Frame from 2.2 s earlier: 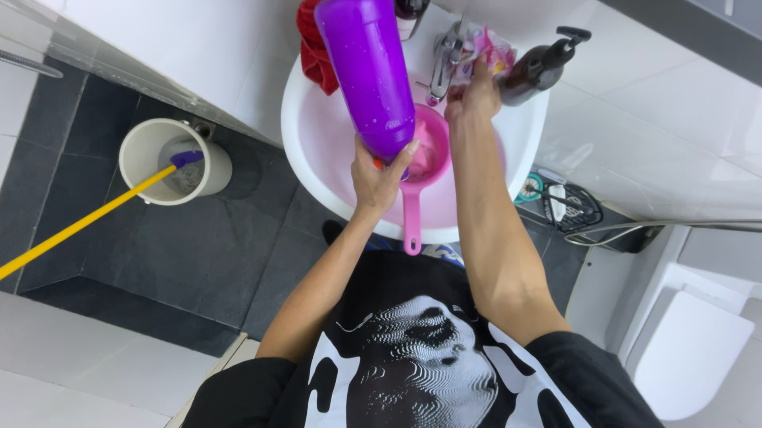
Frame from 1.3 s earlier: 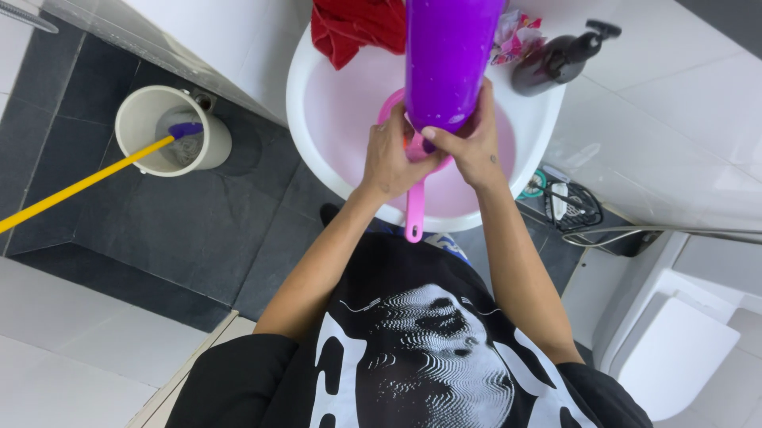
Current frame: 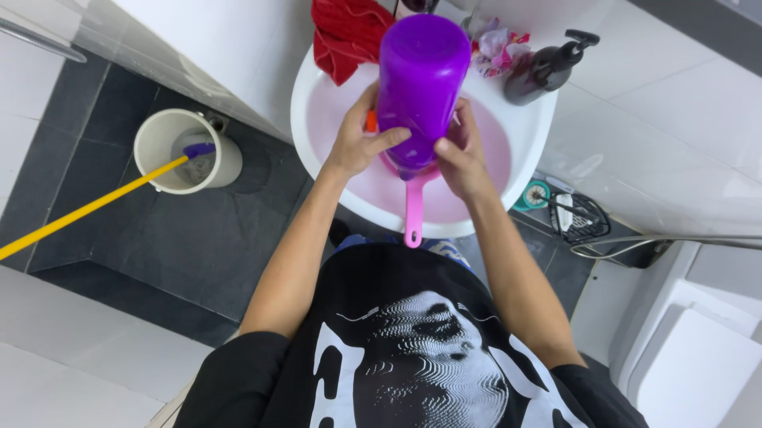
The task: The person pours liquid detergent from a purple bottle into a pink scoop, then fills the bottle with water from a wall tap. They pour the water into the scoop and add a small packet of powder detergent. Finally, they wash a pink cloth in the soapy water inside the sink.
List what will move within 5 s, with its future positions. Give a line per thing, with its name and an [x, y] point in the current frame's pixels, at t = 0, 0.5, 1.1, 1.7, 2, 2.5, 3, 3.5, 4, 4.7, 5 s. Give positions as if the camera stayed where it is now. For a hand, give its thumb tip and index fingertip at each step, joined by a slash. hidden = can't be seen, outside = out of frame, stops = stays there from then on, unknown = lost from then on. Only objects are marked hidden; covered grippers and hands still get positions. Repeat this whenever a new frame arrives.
purple plastic bottle: [420, 92] [395, 103] [395, 111] [372, 102] stops
orange bottle cap: [371, 120] hidden hidden hidden [351, 171] hidden hidden hidden hidden [389, 155] [392, 155]
white and pink detergent packet: [499, 50] [499, 50] [499, 50] [482, 40] [488, 41] [479, 115] [443, 109] [461, 117] [456, 126] [410, 111] [391, 109]
crumpled white and pink packet: hidden hidden hidden hidden hidden [470, 164] [470, 137] hidden hidden [468, 154] [467, 160]
left hand: [410, 139]/[396, 79] [399, 133]/[399, 121] [388, 127]/[382, 136] [388, 155]/[373, 144] [377, 155]/[359, 133] [466, 160]/[455, 86] [451, 120]/[452, 106] [460, 142]/[435, 102] [462, 144]/[445, 83] [389, 113]/[397, 120] [368, 112]/[404, 120]
right hand: [436, 149]/[436, 103] [440, 114]/[431, 104] [501, 92]/[497, 88] [480, 70]/[483, 49] [500, 62]/[494, 47] [476, 136]/[476, 106] [522, 124]/[485, 101] [475, 122]/[467, 108] [460, 110]/[451, 103] [468, 138]/[463, 124] [492, 118]/[477, 158]

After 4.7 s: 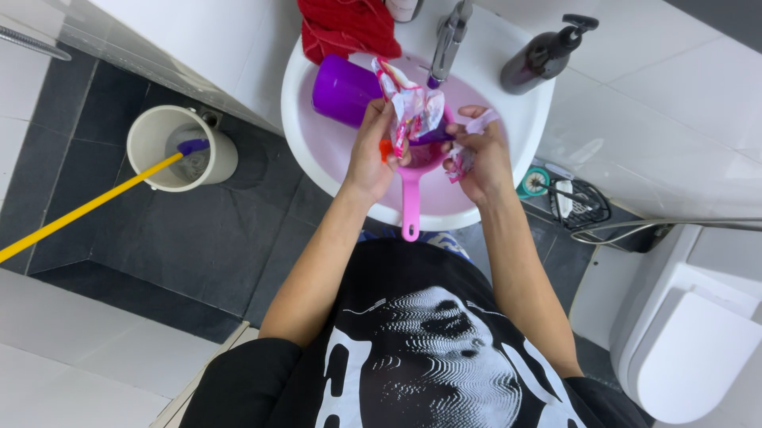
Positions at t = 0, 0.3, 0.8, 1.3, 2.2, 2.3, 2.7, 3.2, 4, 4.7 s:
white and pink detergent packet: [405, 105] [389, 104] [402, 122] [421, 132] [431, 138] [428, 141] [424, 136] [413, 138] [416, 133] [411, 128]
crumpled white and pink packet: [467, 145] [466, 152] [470, 154] [487, 165] [508, 117] [471, 123] hidden hidden hidden hidden
left hand: [384, 106]/[392, 113] [363, 106]/[400, 113] [375, 120]/[400, 122] [398, 128]/[417, 131] [415, 136]/[427, 136] [418, 138]/[431, 135] [394, 127]/[425, 125] [405, 131]/[426, 120] [427, 140]/[435, 133] [418, 124]/[434, 122]
right hand: [466, 129]/[461, 115] [490, 108]/[476, 149] [496, 115]/[488, 162] [525, 121]/[506, 174] [499, 135]/[517, 98] [473, 131]/[488, 99] [448, 145]/[442, 120] [428, 158]/[422, 154] [446, 138]/[446, 119] [441, 151]/[445, 128]

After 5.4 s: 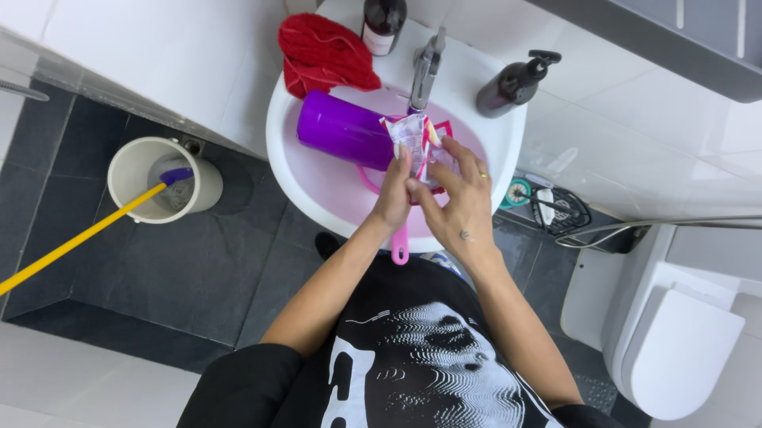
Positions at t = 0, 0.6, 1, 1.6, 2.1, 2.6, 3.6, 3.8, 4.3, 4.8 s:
white and pink detergent packet: [411, 140] [461, 84] [456, 76] [456, 76] [471, 74] [462, 103] [338, 164] [343, 176] [341, 186] [356, 188]
crumpled white and pink packet: [441, 149] [397, 158] [402, 147] [476, 121] [492, 130] hidden hidden hidden hidden hidden
left hand: [401, 149]/[432, 144] [395, 169]/[401, 148] [407, 172]/[402, 141] [450, 115]/[445, 91] [460, 89]/[456, 79] [444, 127]/[439, 120] [337, 165]/[344, 167] [341, 175]/[349, 178] [343, 188]/[351, 186] [354, 192]/[365, 186]
right hand: [415, 187]/[426, 170] [458, 106]/[463, 93] [440, 135]/[454, 109] [489, 144]/[498, 143] [501, 148]/[509, 149] [458, 119]/[464, 119] [404, 190]/[392, 186] [401, 172]/[405, 166] [407, 180]/[400, 180] [416, 167]/[409, 156]

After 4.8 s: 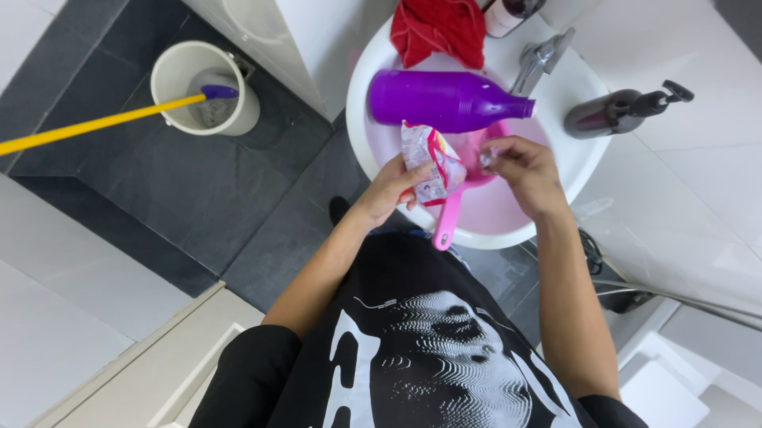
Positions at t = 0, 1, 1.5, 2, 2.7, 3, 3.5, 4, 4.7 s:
purple plastic bottle: [443, 101] [443, 101] [443, 101] [443, 101] [460, 71] [437, 125] [431, 152] [451, 159] [470, 257]
orange bottle cap: hidden [472, 192] [448, 192] [475, 163] [521, 154] [540, 142] [525, 168] [536, 190] [534, 332]
white and pink detergent packet: [430, 163] [497, 168] [560, 99] [562, 93] stops
left hand: [426, 166]/[434, 164] [489, 155]/[501, 173] [470, 159]/[473, 162] [466, 117]/[494, 123] [441, 120]/[427, 41] [430, 146]/[430, 90] [424, 172]/[436, 122] [443, 176]/[465, 129] [454, 268]/[495, 244]
right hand: [490, 163]/[487, 150] [509, 189]/[517, 181] [562, 119]/[575, 109] [461, 178]/[479, 155] [509, 162]/[522, 140] [528, 158]/[551, 123] [515, 180]/[534, 147] [540, 199]/[543, 186] [507, 343]/[522, 342]

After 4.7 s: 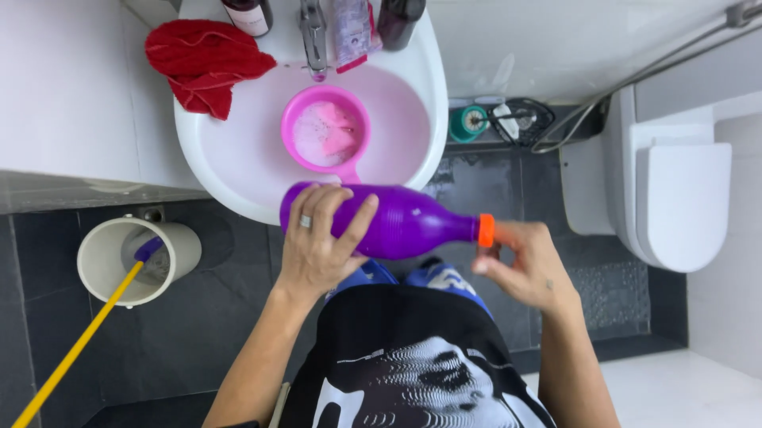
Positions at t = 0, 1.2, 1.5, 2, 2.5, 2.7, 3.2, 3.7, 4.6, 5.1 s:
purple plastic bottle: [381, 221] [473, 261] [457, 245] [432, 206] [429, 169] [429, 153] [408, 129] [372, 122] hidden hidden
orange bottle cap: [486, 231] [501, 248] [485, 237] [457, 205] [434, 180] [423, 175] [393, 148] [353, 132] hidden hidden
left hand: [383, 239]/[376, 200] [462, 285]/[452, 247] [447, 270]/[439, 233] [423, 228]/[416, 196] [426, 200]/[403, 173] [427, 184]/[411, 162] [398, 154]/[387, 140] [365, 133]/[349, 125] [449, 194]/[447, 190] [356, 206]/[326, 183]
right hand: [471, 259]/[487, 245] [497, 258]/[508, 251] [477, 242]/[488, 239] [445, 201]/[457, 205] [427, 181]/[438, 176] [420, 175]/[429, 164] [400, 155]/[404, 143] [404, 168]/[404, 162] [446, 199]/[443, 205] [342, 151]/[327, 134]

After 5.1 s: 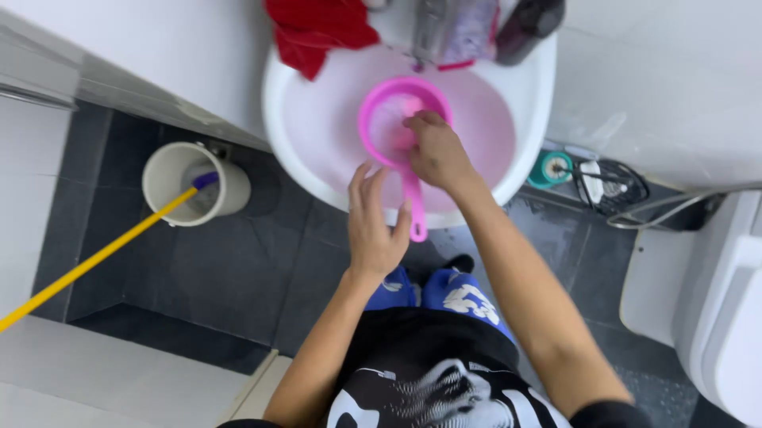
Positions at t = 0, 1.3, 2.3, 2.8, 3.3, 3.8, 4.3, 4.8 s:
pink water scoop: [404, 122] [391, 111] [395, 114] [400, 129] [398, 116] [401, 133] [399, 119] [394, 120]
pink cloth: [408, 121] [390, 139] [393, 112] [396, 90] [403, 84] [412, 78] [405, 86] [401, 92]
left hand: [408, 205]/[388, 171] [356, 134]/[343, 97] [365, 142]/[355, 90] [395, 139]/[380, 93] [370, 146]/[374, 104] [404, 152]/[388, 87] [395, 165]/[384, 98] [397, 113]/[391, 71]
right hand: [415, 146]/[406, 124] [391, 135]/[390, 127] [392, 141]/[394, 136] [421, 77]/[418, 69] [387, 147]/[392, 140] [417, 68]/[430, 54] [385, 143]/[390, 134] [400, 84]/[412, 70]

